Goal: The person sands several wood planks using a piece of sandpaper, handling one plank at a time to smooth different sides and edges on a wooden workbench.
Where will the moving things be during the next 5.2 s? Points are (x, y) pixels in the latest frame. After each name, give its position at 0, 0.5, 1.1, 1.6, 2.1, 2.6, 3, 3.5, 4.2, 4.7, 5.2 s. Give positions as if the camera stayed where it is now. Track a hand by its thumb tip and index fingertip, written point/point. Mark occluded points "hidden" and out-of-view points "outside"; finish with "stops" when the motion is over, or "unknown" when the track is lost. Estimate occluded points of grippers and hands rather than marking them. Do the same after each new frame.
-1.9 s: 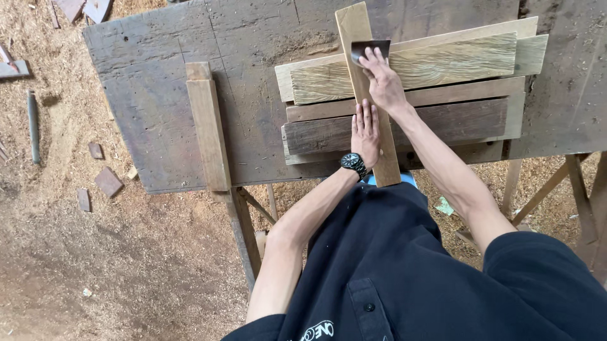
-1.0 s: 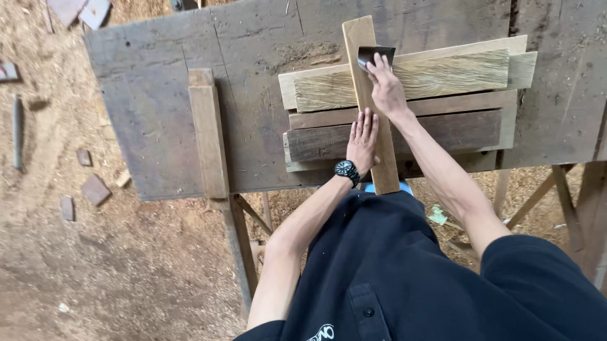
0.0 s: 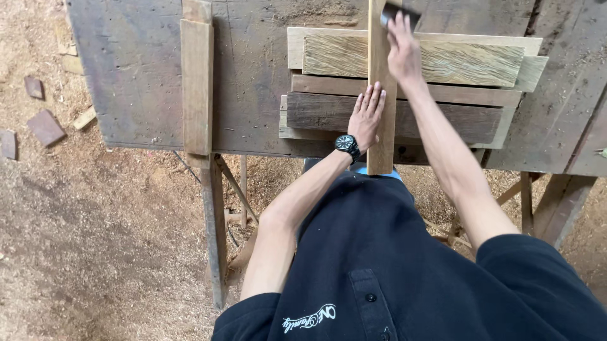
narrow light wood plank: (382, 74) (385, 71) (383, 76) (387, 79) (383, 80) (388, 84) (386, 82) (388, 87) (412, 103) (415, 89) (410, 97)
dark sandpaper piece: (400, 17) (397, 97) (394, 8) (399, 106) (399, 116) (400, 127) (403, 43) (396, 150) (395, 93) (396, 93) (413, 71)
left hand: (375, 138)/(382, 90) (369, 122)/(381, 92) (374, 143)/(383, 92) (373, 125)/(387, 96) (378, 144)/(383, 93) (368, 123)/(385, 95) (374, 145)/(382, 94) (374, 147)/(385, 101) (375, 155)/(371, 130) (382, 156)/(377, 133) (384, 151)/(378, 133)
right hand: (393, 36)/(391, 22) (394, 113)/(391, 98) (394, 19)/(390, 5) (395, 120)/(393, 106) (387, 28)/(382, 25) (395, 140)/(392, 127) (396, 63)/(396, 47) (391, 166)/(389, 150) (386, 109)/(382, 96) (400, 109)/(385, 103) (413, 86)/(400, 82)

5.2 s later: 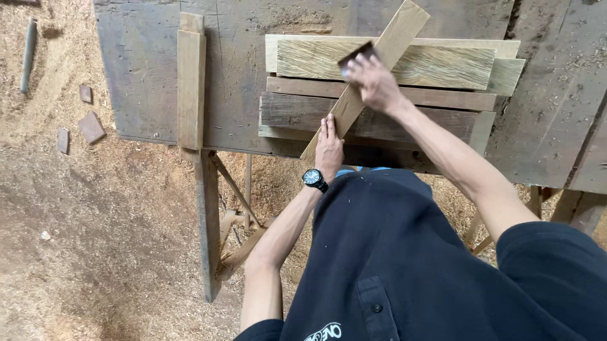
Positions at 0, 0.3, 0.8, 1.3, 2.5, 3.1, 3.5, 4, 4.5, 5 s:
narrow light wood plank: (361, 87) (359, 86) (357, 90) (361, 86) (373, 76) (371, 85) (373, 80) (375, 77) stops
dark sandpaper piece: (358, 61) (387, 9) (362, 47) outside (353, 86) (358, 89) (399, 37) (395, 45) outside (419, 5)
left hand: (341, 141)/(334, 123) (334, 142)/(330, 134) (335, 146)/(328, 134) (353, 138)/(333, 133) (349, 141)/(345, 117) (345, 140)/(346, 118) (350, 114)/(366, 94) (350, 108)/(373, 85) stops
right hand: (361, 75)/(347, 71) (386, 31)/(375, 30) (368, 64)/(352, 59) outside (363, 105)/(348, 97) (361, 105)/(353, 94) (390, 58)/(387, 45) (384, 52)/(382, 49) outside outside/(407, 7)

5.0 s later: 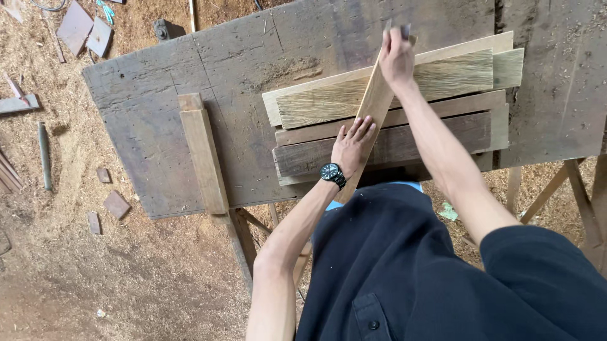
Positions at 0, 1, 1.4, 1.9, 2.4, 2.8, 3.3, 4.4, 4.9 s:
dark sandpaper piece: (398, 34) (397, 39) (395, 22) (400, 35) (402, 39) (399, 42) (398, 31) (395, 36) (398, 42)
right hand: (386, 32)/(387, 38) (386, 42)/(389, 49) (381, 27)/(382, 32) (396, 48)/(386, 36) (404, 52)/(398, 41) (399, 53)/(391, 45) (398, 47)/(392, 41) (403, 47)/(391, 38) (398, 58)/(390, 47)

